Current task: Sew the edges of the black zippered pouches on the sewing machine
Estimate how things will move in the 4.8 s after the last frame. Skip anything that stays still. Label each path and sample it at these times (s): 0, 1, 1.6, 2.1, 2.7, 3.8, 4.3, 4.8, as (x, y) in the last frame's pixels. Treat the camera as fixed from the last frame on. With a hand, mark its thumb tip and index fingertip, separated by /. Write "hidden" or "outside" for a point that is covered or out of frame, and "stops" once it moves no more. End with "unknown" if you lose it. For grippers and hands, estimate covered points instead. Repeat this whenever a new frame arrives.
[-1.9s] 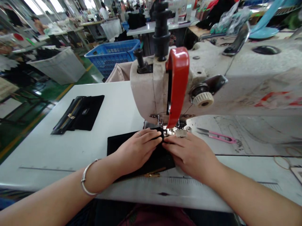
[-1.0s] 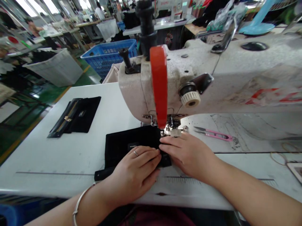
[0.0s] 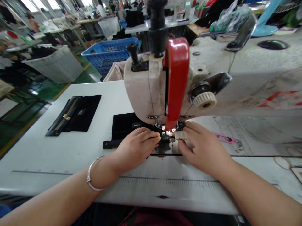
black zippered pouch: (136, 131) (139, 125) (138, 126) (135, 122) (136, 121) (127, 119) outside outside
left hand: (157, 143)/(162, 140) (155, 139)/(159, 137) (157, 142)/(162, 142) (159, 134)/(161, 136) (157, 132)/(160, 134) (152, 142)/(152, 125) outside (70, 128)/(68, 123)
right hand: (181, 138)/(175, 139) (169, 143)/(169, 141) (168, 144)/(163, 142) (168, 137)/(165, 136) (168, 136)/(165, 136) (168, 134)/(163, 132) unknown

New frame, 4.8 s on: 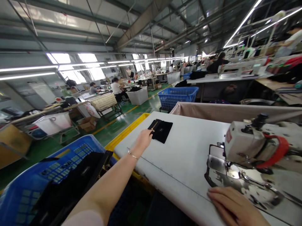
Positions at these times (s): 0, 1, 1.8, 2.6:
black zippered pouch: (160, 130) (200, 200) outside outside
left hand: (153, 136)/(152, 133) (189, 202)/(180, 163) (191, 191)/(196, 184) (214, 212)/(200, 188)
right hand: (218, 206)/(210, 198) (212, 187)/(210, 182) (255, 219)/(235, 214) (235, 220)/outside

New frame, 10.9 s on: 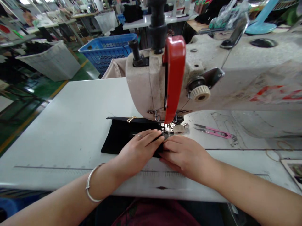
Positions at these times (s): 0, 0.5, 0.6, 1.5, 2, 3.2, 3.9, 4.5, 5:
black zippered pouch: (133, 136) (133, 130) (133, 129) (134, 126) (133, 121) (140, 161) stops
left hand: (155, 148)/(165, 140) (155, 139)/(164, 134) (155, 138)/(164, 133) (155, 146)/(162, 144) (155, 141)/(161, 139) (154, 135)/(159, 133) (146, 178)/(147, 146) (146, 203)/(159, 187) (152, 197)/(161, 193)
right hand: (162, 157)/(162, 157) (161, 153)/(157, 150) (161, 153)/(157, 149) (171, 149)/(163, 144) (170, 148)/(162, 141) (168, 143)/(162, 135) (173, 170)/(163, 165) (164, 198)/(163, 202) (168, 204)/(163, 202)

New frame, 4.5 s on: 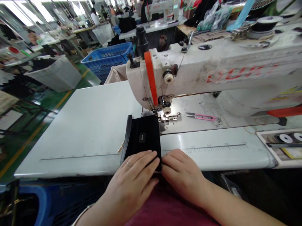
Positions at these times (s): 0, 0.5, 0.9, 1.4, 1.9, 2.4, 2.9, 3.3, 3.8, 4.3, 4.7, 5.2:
black zippered pouch: (143, 143) (143, 143) (143, 143) (145, 141) (145, 143) (143, 130) (143, 120) (141, 115) (141, 117) (141, 116) (139, 111) (136, 107)
left hand: (149, 172)/(158, 160) (153, 170)/(161, 167) (149, 176)/(159, 168) (153, 152)/(159, 141) (152, 141)/(161, 131) (156, 155)/(161, 150) (153, 141)/(158, 140) (155, 131)/(158, 130) (154, 131)/(158, 128) (154, 133)/(159, 131) (153, 126)/(158, 126) (152, 118)/(155, 119)
right hand: (163, 169)/(163, 174) (167, 174)/(162, 173) (167, 176)/(162, 173) (169, 172)/(159, 171) (164, 167)/(160, 171) (163, 154)/(159, 156) (162, 144)/(158, 144) (165, 134)/(161, 134) (166, 137)/(161, 136) (165, 138)/(160, 135) (164, 135)/(158, 127) (162, 135)/(159, 127)

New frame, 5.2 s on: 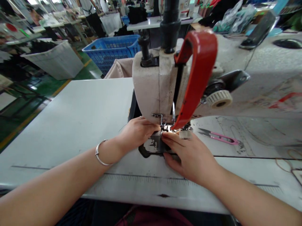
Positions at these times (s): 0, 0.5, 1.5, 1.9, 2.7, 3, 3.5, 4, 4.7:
black zippered pouch: (138, 113) (138, 150) (140, 150) (137, 145) (137, 129) (137, 124) (137, 115) (137, 122) (137, 120)
left hand: (156, 128)/(160, 129) (157, 136)/(161, 136) (151, 141)/(165, 136) (159, 171)/(166, 152) (157, 147)/(164, 138) (159, 141)/(162, 134) (151, 133)/(157, 133) (159, 139)/(163, 139) (160, 132)/(162, 133)
right hand: (167, 152)/(163, 141) (169, 149)/(163, 142) (176, 152)/(164, 146) (176, 153)/(165, 151) (176, 148)/(164, 138) (175, 145)/(164, 135) (179, 136)/(185, 141) (169, 141)/(164, 140) (171, 138)/(166, 135)

